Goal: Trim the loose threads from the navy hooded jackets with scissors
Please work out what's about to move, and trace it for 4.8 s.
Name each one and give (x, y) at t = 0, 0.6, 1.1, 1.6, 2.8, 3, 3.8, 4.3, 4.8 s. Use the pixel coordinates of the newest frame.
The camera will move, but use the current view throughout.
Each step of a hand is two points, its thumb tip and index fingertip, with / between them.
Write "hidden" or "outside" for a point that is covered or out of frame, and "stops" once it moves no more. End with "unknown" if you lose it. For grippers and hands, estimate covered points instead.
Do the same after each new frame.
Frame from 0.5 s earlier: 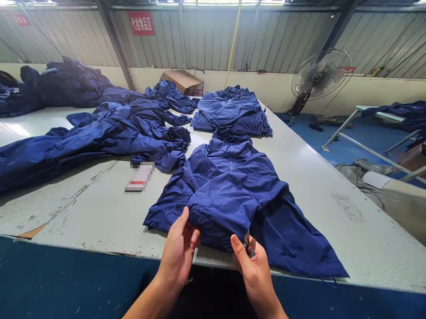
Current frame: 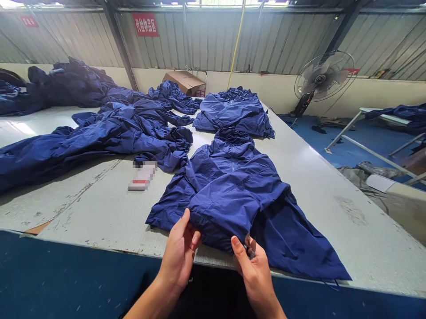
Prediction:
small thread scissors: (250, 249) (251, 249) (250, 248) (255, 261) (266, 211) (267, 210) (252, 232) stops
left hand: (192, 208)/(190, 222) (192, 208)/(188, 228) (191, 209)/(188, 227) (190, 206)/(191, 225) (197, 187)/(191, 206) (199, 187)/(195, 207) (185, 212)/(192, 202) stops
right hand: (233, 236)/(230, 246) (233, 236)/(231, 245) (233, 236)/(231, 247) (230, 244)/(238, 233) (248, 202)/(252, 216) (248, 203)/(249, 216) (241, 224)/(238, 228) (242, 223)/(239, 230) (241, 221)/(238, 224)

